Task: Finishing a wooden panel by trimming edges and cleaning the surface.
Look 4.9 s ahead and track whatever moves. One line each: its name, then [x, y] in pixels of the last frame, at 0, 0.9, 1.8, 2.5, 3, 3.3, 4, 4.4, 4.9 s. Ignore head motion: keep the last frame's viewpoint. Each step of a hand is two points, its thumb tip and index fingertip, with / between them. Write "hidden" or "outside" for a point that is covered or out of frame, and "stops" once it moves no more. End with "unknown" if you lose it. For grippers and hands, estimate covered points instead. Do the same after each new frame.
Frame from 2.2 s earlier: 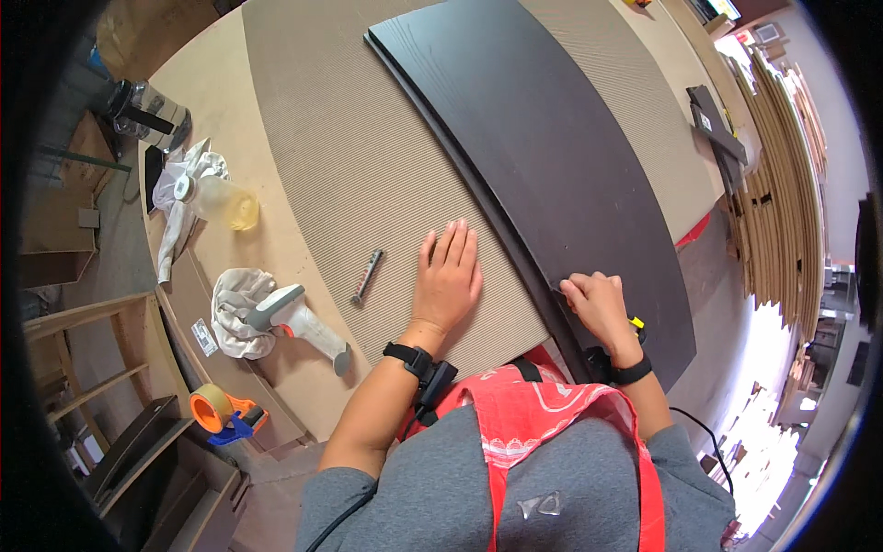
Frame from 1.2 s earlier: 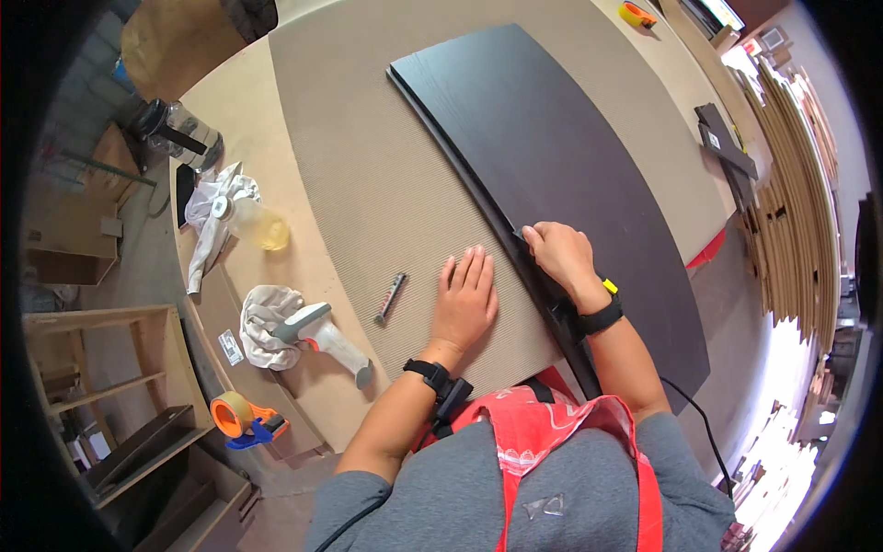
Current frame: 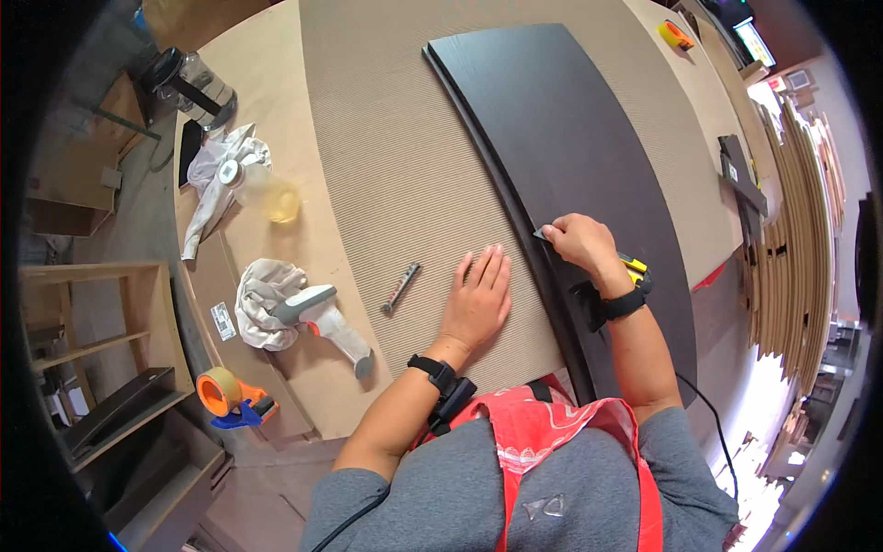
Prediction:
yellow and black utility knife: [607, 257] [608, 254] [607, 257] [616, 267] [607, 270] [626, 297] [630, 334] [646, 418] [606, 475]
right hand: [549, 227]/[554, 236] [555, 227]/[561, 242] [549, 226]/[557, 243] [557, 242]/[566, 254] [554, 236]/[561, 254] [570, 276]/[580, 288] [569, 299]/[573, 306] [597, 387]/[602, 405] [600, 444]/[590, 460]

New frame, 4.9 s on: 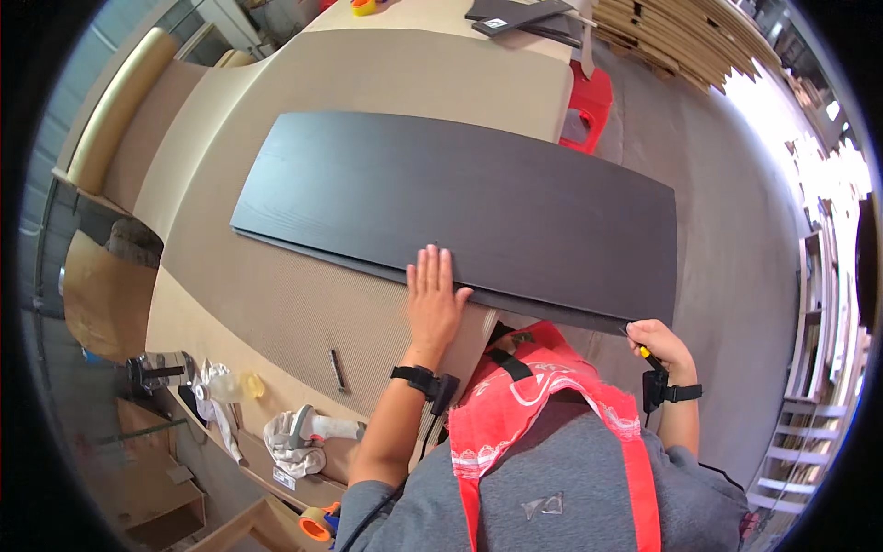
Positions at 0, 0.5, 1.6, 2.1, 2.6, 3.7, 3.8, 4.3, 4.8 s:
yellow and black utility knife: [643, 349] [574, 333] [289, 400] [289, 400] [289, 400] [301, 400] [299, 405] stops
white wiping cloth: [290, 444] [290, 444] [285, 434] [260, 477] [425, 378] [460, 333] [455, 339] [467, 349] [562, 331]
grey and white barcode scanner: [323, 426] [323, 426] [323, 426] [323, 426] [323, 426] [315, 451] [312, 457] stops
left hand: [468, 286]/[444, 249] [496, 357]/[497, 346] [292, 428]/[275, 425] [241, 494]/[240, 494] [361, 375]/[344, 360] [339, 406]/[319, 393] [340, 415]/[320, 402] [334, 398]/[301, 394] [248, 361]/[229, 383]
right hand: [625, 325]/[633, 345] [562, 310]/[570, 331] [422, 362]/[425, 366] [397, 405]/[387, 391] [452, 351]/[454, 347] [530, 248]/[507, 282] [520, 256]/[496, 281] [518, 279]/[511, 266] [581, 296]/[551, 234]

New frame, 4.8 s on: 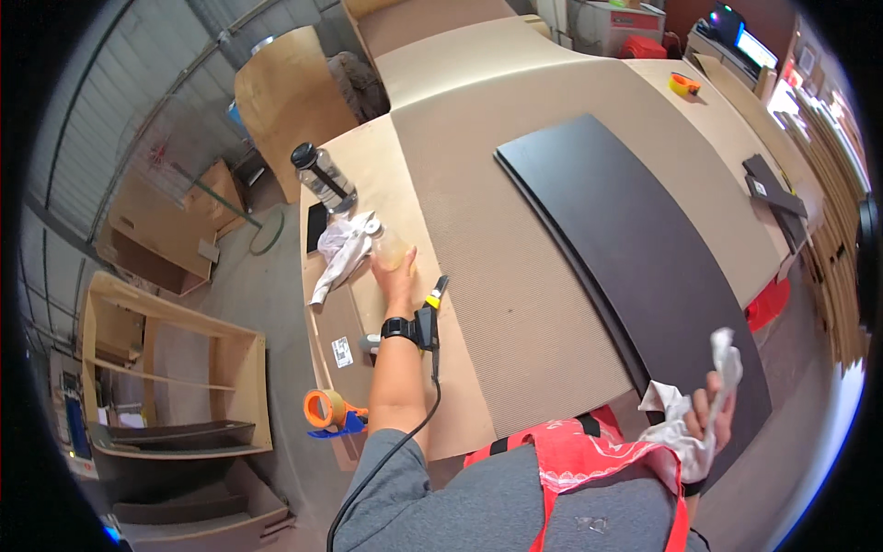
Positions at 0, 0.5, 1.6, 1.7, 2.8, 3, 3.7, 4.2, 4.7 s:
white wiping cloth: [683, 428] [624, 412] [621, 347] [617, 340] [659, 427] [658, 480] [646, 361] [657, 466] [662, 482]
clear plastic bottle with white cap: [388, 246] [578, 351] [512, 322] [512, 322] [507, 311] [505, 311] [504, 303] [485, 292] [592, 362]
left hand: [413, 247]/[372, 245] [554, 359]/[568, 323] [532, 339]/[503, 305] [532, 341]/[503, 306] [517, 323]/[500, 297] [516, 321]/[497, 294] [511, 308]/[499, 284] [495, 298]/[481, 274] [568, 368]/[586, 328]
right hand: [713, 413]/[723, 363] [613, 395]/[610, 369] [622, 341]/[617, 317] [616, 331]/[611, 308] [646, 442]/[657, 417] [659, 487]/[674, 468] [625, 381]/[630, 373] [657, 477]/[668, 469] [653, 492]/[679, 473]

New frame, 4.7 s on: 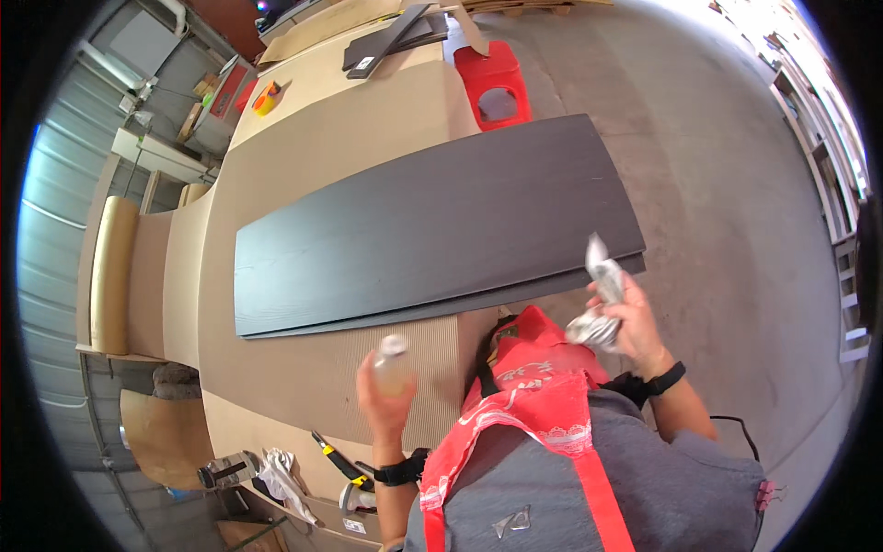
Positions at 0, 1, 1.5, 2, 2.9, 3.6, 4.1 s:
white wiping cloth: [599, 297] [507, 311] [596, 276] [487, 295] [494, 282] [643, 261] [464, 266]
clear plastic bottle with white cap: [393, 370] [439, 321] [396, 360] [385, 360] [376, 370] [378, 375] [383, 379]
left hand: [414, 375]/[376, 350] [439, 328]/[430, 306] [422, 362]/[382, 343] [415, 361]/[373, 345] [401, 366]/[365, 353] [406, 370]/[370, 359] [410, 373]/[374, 360]
right hand: [605, 311]/[599, 270] [512, 348]/[491, 312] [603, 295]/[595, 272] [467, 315]/[457, 298] [496, 314]/[488, 299] [639, 278]/[631, 249] [461, 273]/[445, 258]

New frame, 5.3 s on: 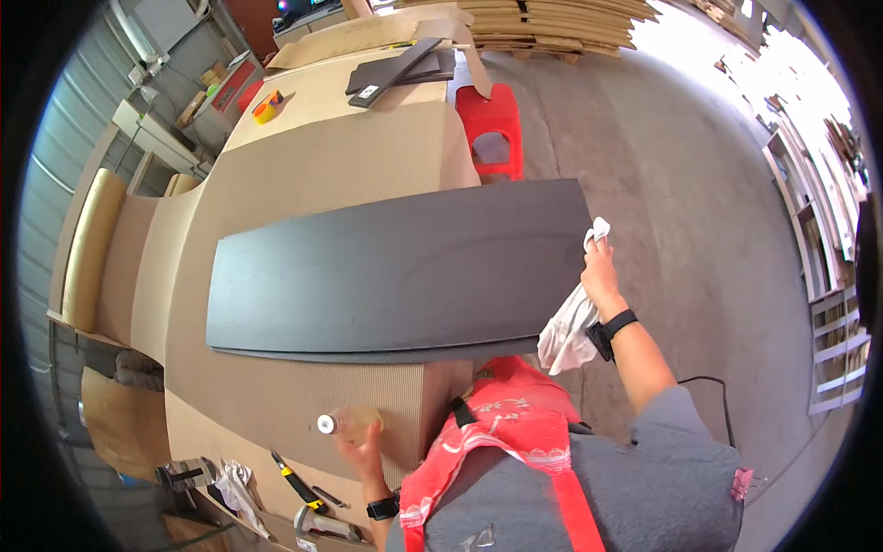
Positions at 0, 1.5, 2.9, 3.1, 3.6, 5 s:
white wiping cloth: [574, 317] [533, 277] [388, 323] [406, 293] [387, 325] [269, 468]
clear plastic bottle with white cap: [352, 422] [380, 422] [342, 500] [345, 504] [343, 524] [326, 529]
left hand: [377, 422]/[346, 408] [407, 418]/[360, 408] [360, 487]/[338, 493] [363, 489]/[341, 499] [356, 501]/[345, 521] [274, 459]/[259, 473]
right hand: [588, 257]/[589, 233] [547, 211]/[559, 184] [338, 277]/[339, 246] [365, 233]/[374, 206] [320, 296]/[309, 273] [527, 410]/[519, 400]

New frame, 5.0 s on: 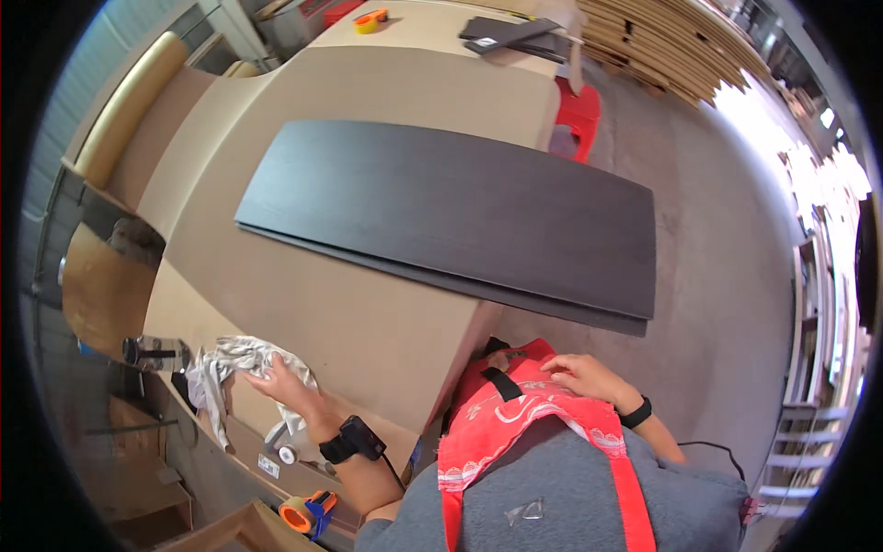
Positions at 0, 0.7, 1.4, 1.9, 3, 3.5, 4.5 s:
white wiping cloth: [259, 366] hidden hidden hidden hidden hidden [322, 395]
long dark wooden panel: [455, 210] [455, 210] [455, 210] [455, 210] [455, 210] [455, 210] [397, 245]
left hand: [271, 356]/[245, 369] [581, 246]/[580, 239] [696, 276]/[697, 270] [695, 281]/[696, 272] [687, 287]/[690, 274] [649, 273]/[647, 255] [579, 344]/[567, 346]
right hand: [553, 377]/[546, 366] [608, 338]/[607, 334] [656, 334]/[653, 336] [655, 334]/[656, 336] [656, 360]/[658, 357] [652, 332]/[649, 330] [603, 200]/[601, 194]

